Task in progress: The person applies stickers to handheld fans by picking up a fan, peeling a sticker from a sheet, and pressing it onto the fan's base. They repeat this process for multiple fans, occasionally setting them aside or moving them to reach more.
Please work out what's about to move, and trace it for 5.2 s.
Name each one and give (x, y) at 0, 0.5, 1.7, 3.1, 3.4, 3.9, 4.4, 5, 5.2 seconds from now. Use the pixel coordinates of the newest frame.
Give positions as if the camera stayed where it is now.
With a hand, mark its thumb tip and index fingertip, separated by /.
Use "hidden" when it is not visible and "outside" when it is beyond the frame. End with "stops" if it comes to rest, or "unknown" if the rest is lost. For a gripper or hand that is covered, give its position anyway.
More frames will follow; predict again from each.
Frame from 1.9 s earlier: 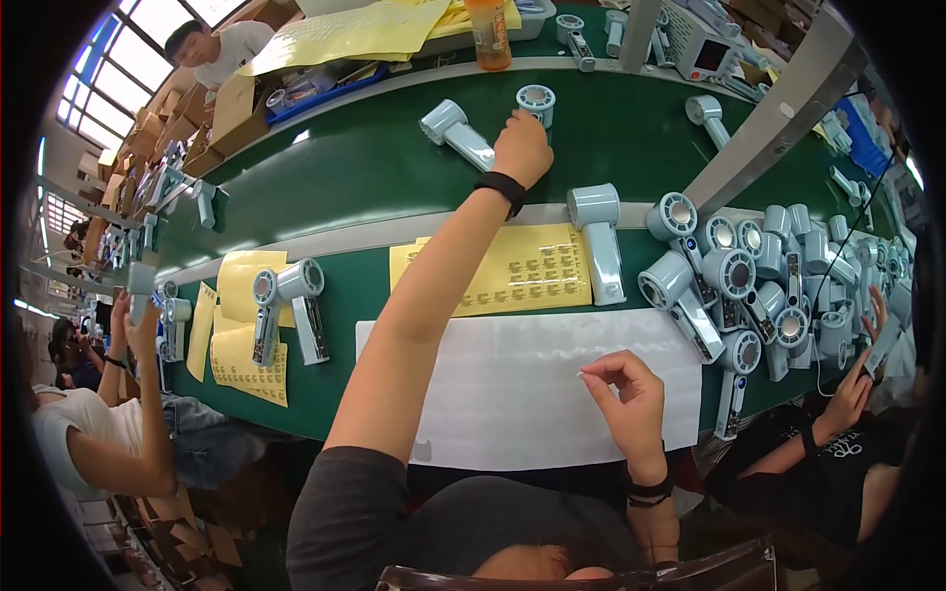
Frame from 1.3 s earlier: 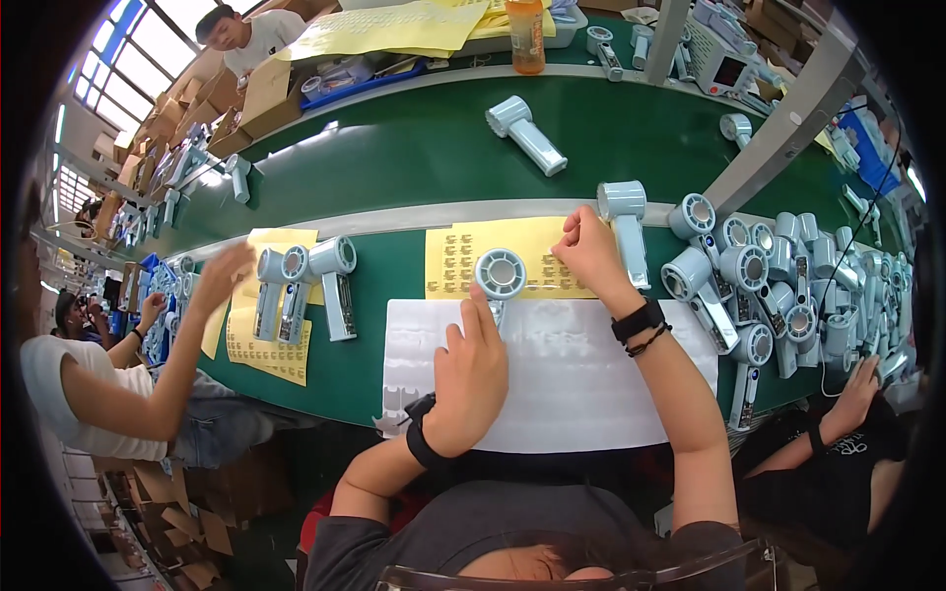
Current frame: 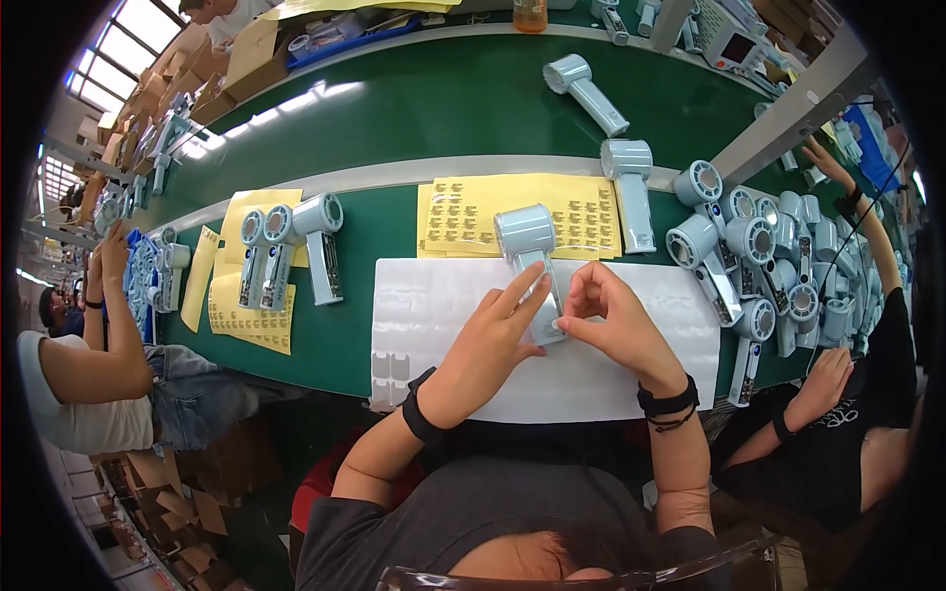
light blue handheld fan: (532, 269) (533, 269) (257, 430) (370, 427) (400, 424) (411, 415) (409, 417) (450, 309) (452, 106)
left hand: (536, 355)/(552, 283) (535, 355)/(554, 284) (301, 417)/(254, 375) (466, 378)/(438, 348) (479, 379)/(458, 345) (481, 377)/(465, 341) (476, 379)/(459, 346) (478, 299)/(511, 284) (472, 148)/(499, 142)
right hand: (557, 323)/(573, 298) (559, 321)/(571, 298) (423, 371)/(418, 356) (464, 407)/(497, 343) (483, 400)/(523, 339) (486, 393)/(527, 343) (483, 398)/(524, 350) (544, 306)/(557, 264) (582, 278)/(596, 249)

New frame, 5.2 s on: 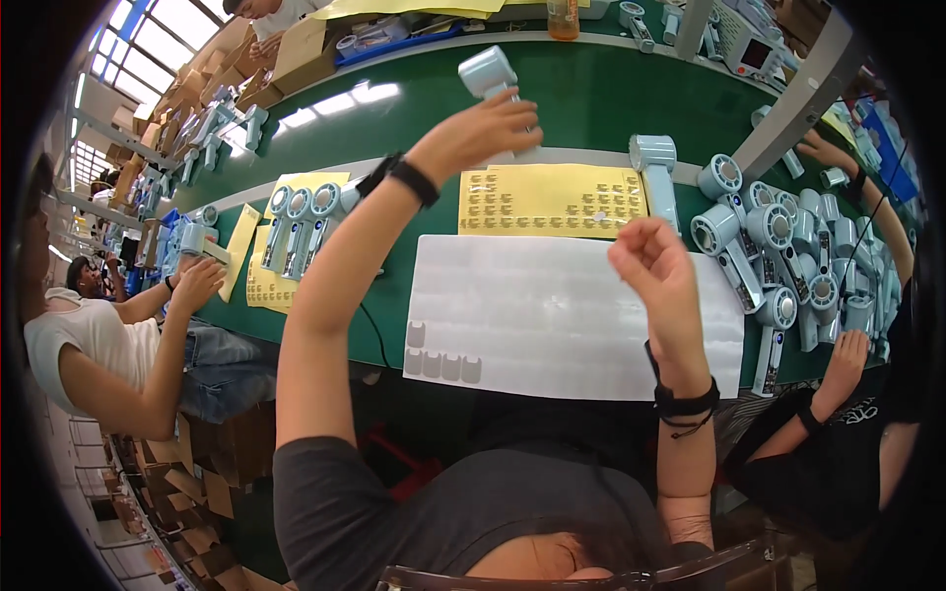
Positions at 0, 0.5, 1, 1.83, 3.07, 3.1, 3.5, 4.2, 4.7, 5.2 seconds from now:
light blue handheld fan: (498, 96) (712, 93) stops
light blue handheld fan: (656, 176) (656, 176) (662, 183) (810, 151) stops
light blue handheld fan: (352, 199) (352, 199) (368, 216) (320, 256) (418, 334) (437, 331) (514, 345) (519, 344) (639, 299) (642, 302)
small gray sticker: hidden hidden hidden (408, 317) (529, 337) (536, 341) (549, 383) (549, 381) hidden hidden
left hand: (513, 141)/(538, 136) (483, 169)/(496, 129) (388, 261)/(356, 233) (342, 285)/(312, 267) (495, 317)/(421, 297) (505, 325)/(440, 296) (546, 362)/(543, 325) (555, 359)/(550, 334) (627, 365)/(652, 367) (596, 368)/(644, 342)
right hand: (613, 250)/(625, 226) (686, 240)/(690, 224) (671, 239)/(679, 216) (559, 230)/(558, 202) (554, 335)/(565, 329) (560, 336)/(571, 331) (564, 375)/(597, 321) (557, 377)/(606, 336) (685, 320)/(691, 292) (645, 276)/(658, 235)

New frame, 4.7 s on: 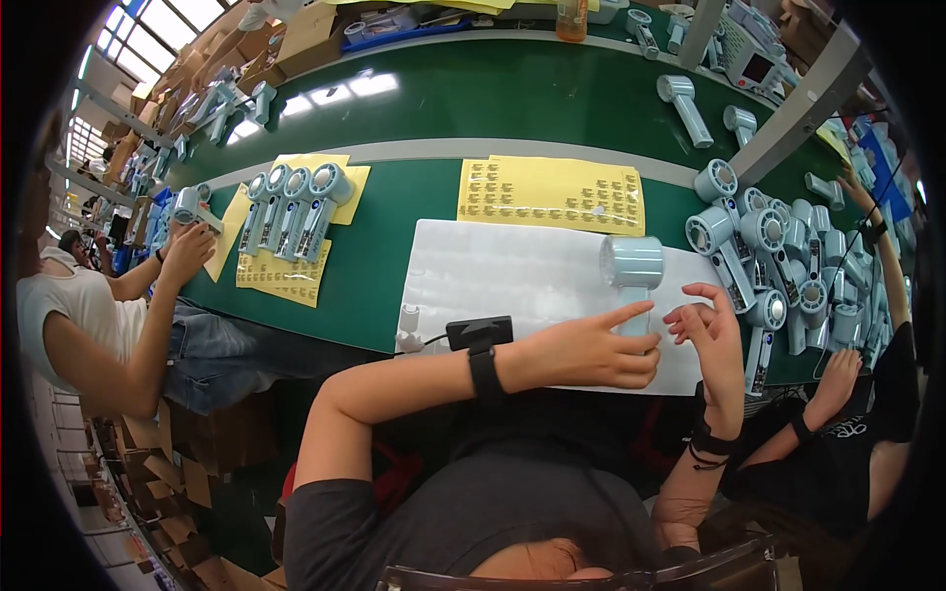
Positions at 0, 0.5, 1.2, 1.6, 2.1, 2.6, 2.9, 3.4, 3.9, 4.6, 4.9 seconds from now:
left hand: (617, 355)/(643, 357) (587, 358)/(635, 332) (577, 325)/(606, 289) (568, 264)/(571, 223) (577, 268)/(589, 224) (580, 265)/(587, 222) (585, 267)/(592, 224) (584, 266)/(594, 224) (578, 266)/(590, 223) (601, 323)/(644, 306) (601, 321)/(645, 307)
right hand: (676, 311)/(682, 285) (637, 268)/(651, 230) (594, 226)/(602, 216) (596, 200)/(601, 195) (589, 202)/(593, 198) (606, 201)/(611, 197) (592, 194)/(595, 194) (587, 194)/(592, 192) (664, 291)/(667, 284) (638, 357)/(645, 348) (637, 359)/(643, 353)

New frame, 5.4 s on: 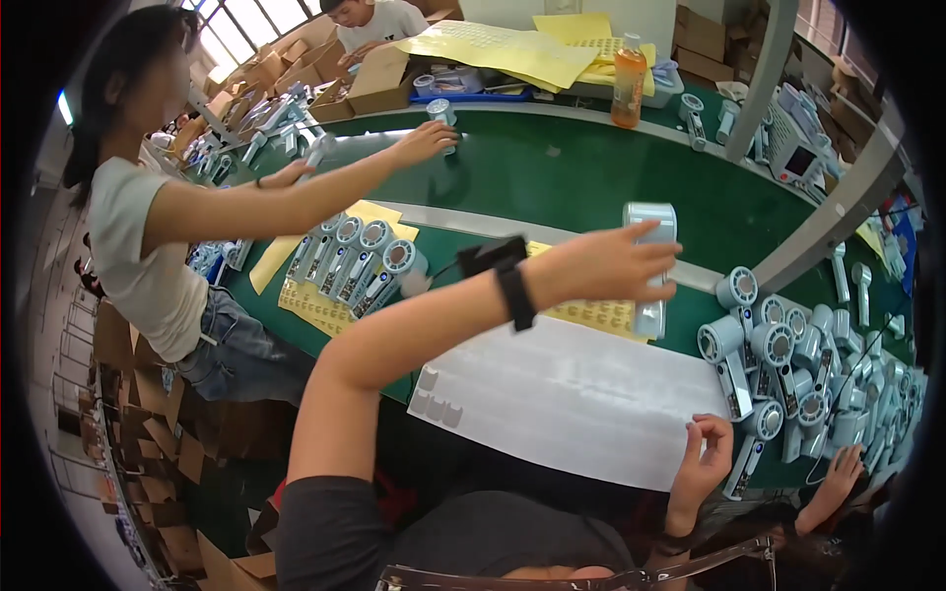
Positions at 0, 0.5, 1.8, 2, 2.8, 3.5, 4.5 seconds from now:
light blue handheld fan: (650, 266) (635, 192) hidden hidden hidden hidden hidden
light blue fan with yellow center: hidden hidden (322, 200) (260, 239) (276, 254) stops
light blue handheld fan: (384, 275) (384, 275) (384, 275) (384, 275) (391, 275) (614, 425) (648, 418)
light blue handheld fan: (362, 259) (362, 259) (362, 259) (362, 259) (369, 257) (602, 377) (605, 400)
left hand: (634, 282)/(660, 285) (620, 216)/(643, 210) (320, 251)/(293, 215) (267, 264)/(247, 243) (395, 305)/(368, 255) (572, 430)/(571, 362) (561, 454)/(602, 421)
right hand: (692, 428)/(696, 431) (676, 428)/(680, 429) (674, 423)/(678, 422) (679, 421)/(683, 422) (676, 427)/(680, 426) (612, 397)/(673, 344) (659, 405)/(695, 345)

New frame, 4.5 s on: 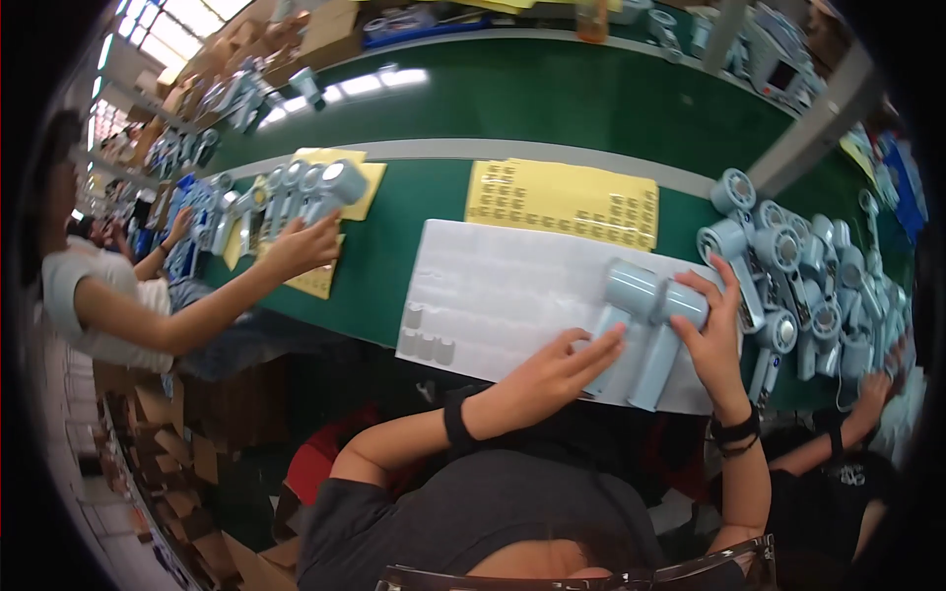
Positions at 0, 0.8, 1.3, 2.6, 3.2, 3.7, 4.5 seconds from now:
light blue handheld fan: (331, 198) (347, 196) (497, 275) (579, 307) stops
light blue handheld fan: (306, 198) (322, 192) (461, 243) (524, 300) stops
left hand: (576, 384)/(618, 342) (345, 226)/(304, 202) (473, 297)/(427, 243) (513, 204)/(513, 168) (596, 247)/(629, 235) stops
right hand: (676, 323)/(709, 257) (720, 310)/(756, 262) (536, 260)/(574, 181) (658, 199)/(662, 185) (630, 207)/(638, 207) (630, 210)/(638, 207) (668, 377)/(680, 369)

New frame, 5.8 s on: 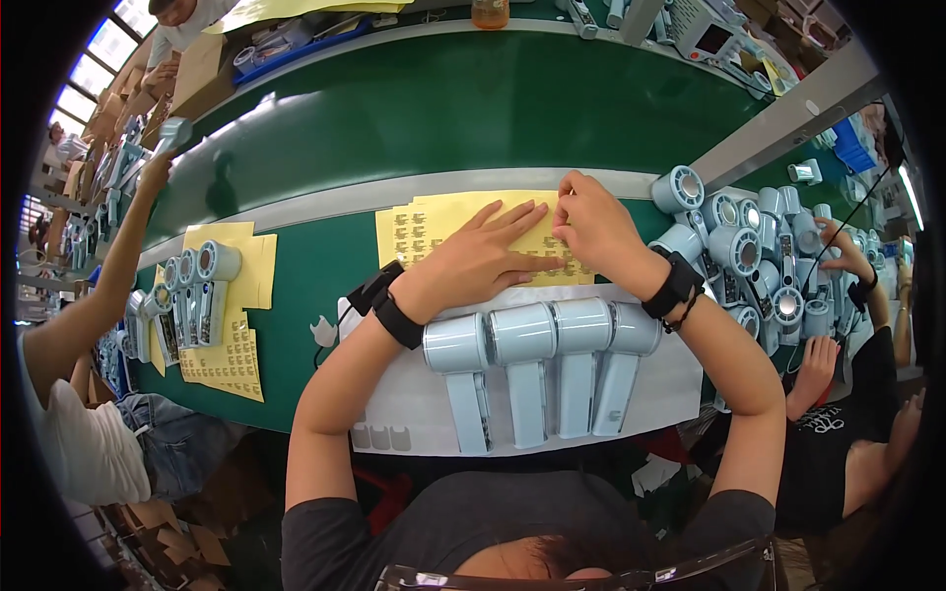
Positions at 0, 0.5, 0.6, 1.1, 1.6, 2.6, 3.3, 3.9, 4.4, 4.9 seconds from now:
right hand: (560, 231)/(566, 224) (610, 416)/(615, 404) (602, 422)/(607, 411) (613, 368)/(619, 358) (573, 215)/(580, 209) (552, 432)/(557, 422) (572, 361)/(580, 350) (575, 227)/(583, 220) (531, 386)/(538, 371) (481, 431)/(486, 422)

